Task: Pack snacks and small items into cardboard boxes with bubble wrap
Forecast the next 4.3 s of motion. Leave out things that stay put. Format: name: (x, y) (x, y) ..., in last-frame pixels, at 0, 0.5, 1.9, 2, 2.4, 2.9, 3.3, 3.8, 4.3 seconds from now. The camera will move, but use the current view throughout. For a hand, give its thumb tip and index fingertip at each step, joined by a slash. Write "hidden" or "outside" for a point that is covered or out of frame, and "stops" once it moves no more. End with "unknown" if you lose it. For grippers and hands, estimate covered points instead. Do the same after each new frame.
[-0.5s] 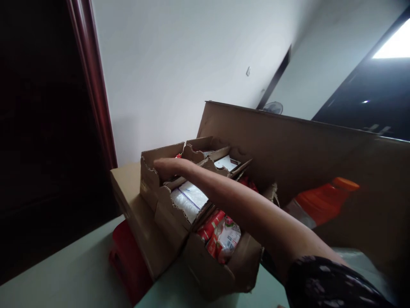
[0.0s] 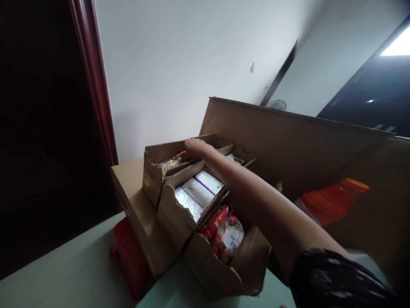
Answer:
folded bubble wrap piece: hidden (204, 150) outside outside outside outside stops
right hand: (181, 157)/(183, 153) (211, 138)/(211, 142) outside outside outside outside outside unknown

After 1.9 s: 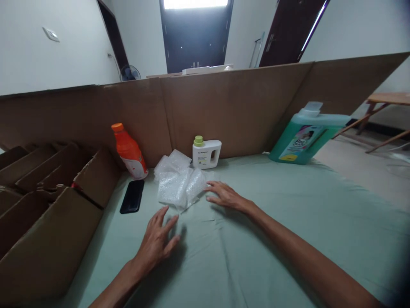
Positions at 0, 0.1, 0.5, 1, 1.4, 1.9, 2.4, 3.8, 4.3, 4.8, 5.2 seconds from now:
long bubble wrap strip: (206, 180) (206, 180) (206, 180) (206, 180) (205, 183) (205, 257) (201, 246) (195, 264) (195, 275) (192, 263) (196, 299)
folded bubble wrap piece: (191, 185) (191, 185) (183, 182) (164, 178) stops
left hand: (174, 234)/(176, 217) (184, 223)/(184, 207) (167, 212)/(167, 201) (163, 227)/(163, 214) (177, 244)/(178, 228) (161, 265)/(162, 245) (197, 279)/(204, 279) (172, 201)/(173, 194) (178, 261)/(182, 241) (189, 279)/(187, 248) outside/(192, 278)
right hand: (207, 199)/(202, 191) (200, 202)/(196, 192) (195, 196)/(191, 190) (207, 207)/(202, 201) (213, 189)/(209, 182) (224, 269)/(216, 265) (197, 212)/(190, 200) (193, 233)/(187, 226) (190, 240)/(184, 232) (166, 194)/(163, 186) (181, 231)/(175, 222)

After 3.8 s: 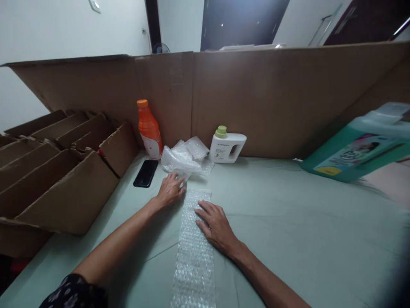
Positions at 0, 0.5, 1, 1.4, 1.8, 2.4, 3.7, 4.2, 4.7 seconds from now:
open cardboard box with red snack packets: (59, 192) (59, 192) (59, 192) (59, 192) (59, 192) (54, 235) (192, 174) (192, 174) (190, 169)
long bubble wrap strip: (195, 248) (192, 257) (192, 246) (190, 277) (227, 246) stops
left hand: (183, 187)/(184, 180) (179, 240)/(186, 224) (187, 259)/(189, 232) (178, 290)/(189, 258) (114, 261)/(118, 236) outside (173, 191)/(169, 174) (171, 196)/(163, 177) (169, 201)/(161, 181)
right hand: (198, 221)/(193, 212) (193, 225)/(189, 217) (178, 178)/(176, 170) (187, 215)/(182, 206) (196, 216)/(191, 208) (191, 214)/(191, 201) (217, 193)/(215, 186) (224, 201)/(224, 186) (224, 195)/(222, 185)

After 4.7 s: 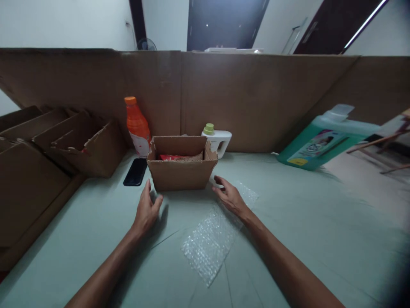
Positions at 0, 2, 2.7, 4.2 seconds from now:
long bubble wrap strip: (218, 233) (218, 233) (176, 260) (178, 251)
left hand: (162, 196)/(154, 177) (162, 184)/(152, 169) outside (163, 294)/(169, 268)
right hand: (214, 187)/(211, 178) (203, 182)/(202, 173) outside outside/(185, 296)

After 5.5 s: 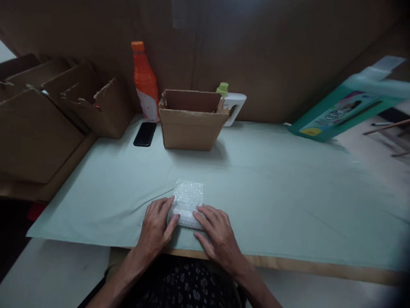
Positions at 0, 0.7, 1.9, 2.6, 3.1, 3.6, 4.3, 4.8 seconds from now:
open cardboard box with red snack packets: (193, 121) (193, 121) (193, 121) (194, 132) (189, 155) stops
long bubble wrap strip: (188, 205) (189, 208) (204, 212) (250, 199) (228, 134) (186, 155) stops
left hand: (175, 215)/(177, 198) (177, 202)/(178, 186) (188, 196)/(192, 176) (176, 139)/(183, 140) (159, 178)/(171, 170) (159, 175)/(171, 169) (160, 171)/(171, 166) (149, 175)/(127, 151)
right hand: (199, 229)/(192, 215) (201, 223)/(199, 207) (216, 213)/(213, 206) (266, 200)/(259, 190) (243, 135)/(242, 120) (199, 156)/(197, 152) (201, 156)/(185, 164) (261, 139)/(253, 141)

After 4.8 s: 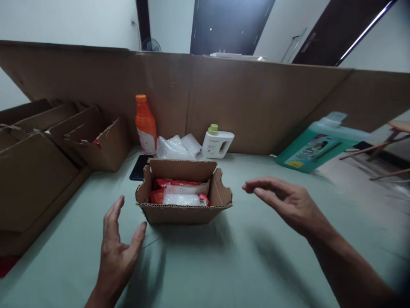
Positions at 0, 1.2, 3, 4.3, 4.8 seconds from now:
open cardboard box with red snack packets: (183, 195) (193, 215) (269, 215) (366, 188) (364, 188)
long bubble wrap strip: (181, 198) (196, 219) (260, 206) hidden hidden
left hand: (143, 221)/(122, 197) (170, 240)/(156, 213) (223, 228)/(207, 201) (225, 249)/(233, 232) (224, 248)/(234, 232)
right hand: (250, 187)/(243, 186) (230, 240)/(229, 215) (286, 249)/(309, 216) (355, 203)/(404, 201) (353, 204)/(407, 202)

